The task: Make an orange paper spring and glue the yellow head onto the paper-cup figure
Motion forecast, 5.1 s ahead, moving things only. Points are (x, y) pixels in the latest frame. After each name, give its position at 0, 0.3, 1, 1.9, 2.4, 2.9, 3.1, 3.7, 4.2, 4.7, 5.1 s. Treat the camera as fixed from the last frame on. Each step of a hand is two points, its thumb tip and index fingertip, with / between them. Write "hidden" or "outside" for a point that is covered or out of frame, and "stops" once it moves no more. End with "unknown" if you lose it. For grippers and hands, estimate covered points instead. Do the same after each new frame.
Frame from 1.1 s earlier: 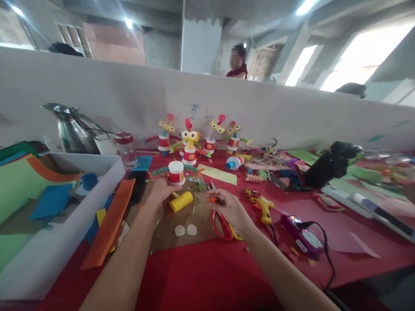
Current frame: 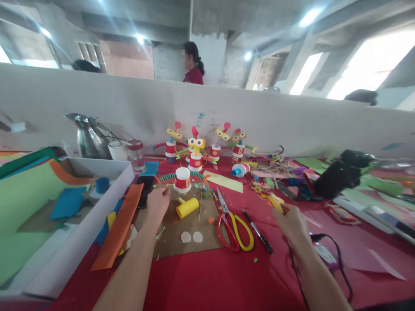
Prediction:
yellow hot glue gun: (263, 199) (262, 195) (200, 161) (199, 160) (198, 160) (200, 160) (200, 159) (201, 158) (201, 158) (199, 159) (247, 171)
left hand: (170, 190)/(171, 194) (186, 192)/(178, 182) (187, 189)/(181, 185) stops

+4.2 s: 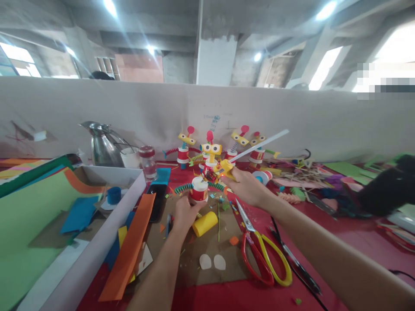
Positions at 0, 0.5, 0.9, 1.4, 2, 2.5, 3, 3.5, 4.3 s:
small orange paper spring: (234, 241) (234, 241) (234, 241) (234, 241) (235, 238) (236, 236) (203, 178) (200, 180) (199, 181)
yellow hot glue gun: (224, 168) (221, 170) (279, 182) (300, 218) (308, 225) stops
right hand: (223, 176)/(226, 181) (220, 177)/(222, 181) (274, 194)/(281, 194) (295, 218)/(292, 219) (229, 225)/(215, 217) (238, 240)/(230, 232) (206, 179)/(201, 177) (203, 179)/(195, 175) (203, 182)/(197, 182)

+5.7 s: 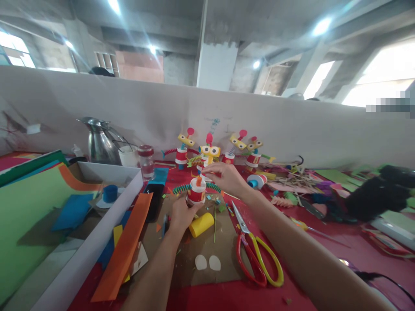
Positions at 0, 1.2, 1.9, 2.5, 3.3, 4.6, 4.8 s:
yellow paper tube head with zigzag antenna: (202, 225) (213, 219) (218, 204) (213, 208) (222, 203) stops
left hand: (200, 203)/(194, 195) (183, 212)/(184, 210) (228, 215)/(223, 204) (214, 214)/(206, 200) (213, 212)/(213, 219) (218, 212)/(215, 201) (219, 215)/(214, 201)
right hand: (207, 173)/(200, 174) (221, 225)/(213, 211) (229, 213)/(222, 208) (232, 216)/(229, 203) (237, 210)/(234, 209) (228, 217)/(225, 219) (227, 218)/(223, 218)

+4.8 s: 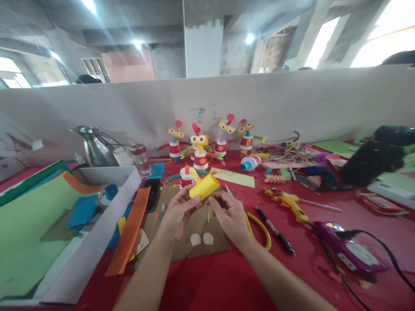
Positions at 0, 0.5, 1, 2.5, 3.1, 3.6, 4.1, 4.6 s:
yellow paper tube head with zigzag antenna: (204, 187) (201, 188) (218, 233) (190, 243) (163, 188) (165, 186) (164, 185) (183, 190)
yellow hot glue gun: (290, 201) (290, 201) (290, 201) (290, 201) (282, 199) (283, 195) (284, 191) (251, 215)
left hand: (200, 196)/(197, 185) (194, 196)/(195, 186) (203, 238)/(208, 215) (175, 239)/(186, 221) (157, 198)/(158, 185) (163, 199)/(158, 184) (161, 195)/(160, 187) (177, 200)/(184, 194)
right hand: (209, 198)/(206, 199) (214, 193)/(213, 197) (215, 193)/(213, 201) (228, 212)/(225, 212) (279, 201)/(283, 199) unknown

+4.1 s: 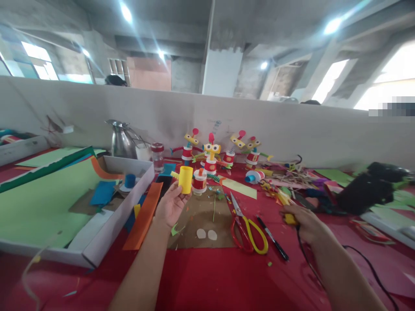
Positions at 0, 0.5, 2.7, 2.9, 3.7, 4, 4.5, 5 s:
yellow paper tube head with zigzag antenna: (185, 180) (202, 185) (207, 189) (207, 189) (192, 177) (208, 170) (210, 160) (205, 164)
yellow hot glue gun: (285, 203) (263, 208) (257, 211) (258, 212) (278, 207) stops
left hand: (182, 187)/(181, 181) (197, 192)/(202, 189) (201, 195)/(204, 191) (201, 196)/(205, 192) (187, 180)/(184, 171) (203, 172)/(199, 161) (204, 176)/(200, 171) (204, 173)/(202, 173)
right hand: (279, 208)/(284, 208) (249, 212)/(239, 217) (243, 217)/(252, 237) (243, 219)/(252, 238) (273, 205)/(282, 211) (222, 172)/(219, 158) (212, 159)/(213, 155) (205, 165)/(206, 159)

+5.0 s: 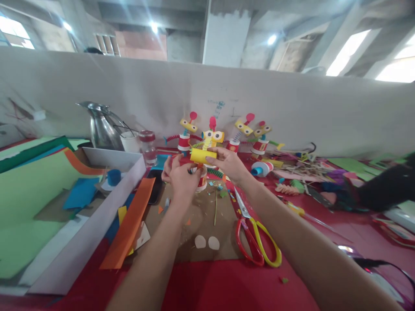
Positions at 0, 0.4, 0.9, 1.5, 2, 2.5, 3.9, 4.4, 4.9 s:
left hand: (203, 168)/(199, 168) (201, 168)/(198, 168) (201, 169)/(196, 170) (188, 180)/(183, 170) (186, 188)/(180, 173) (194, 178)/(187, 164) (198, 175)/(198, 171) (201, 172)/(199, 172) (200, 172)/(198, 173)
right hand: (204, 159)/(204, 150) (202, 162)/(204, 153) (200, 165)/(202, 155) (202, 162)/(202, 151) (203, 161)/(202, 148) (205, 158)/(202, 150) (204, 164)/(202, 157) (203, 164)/(200, 158) (202, 166)/(199, 157)

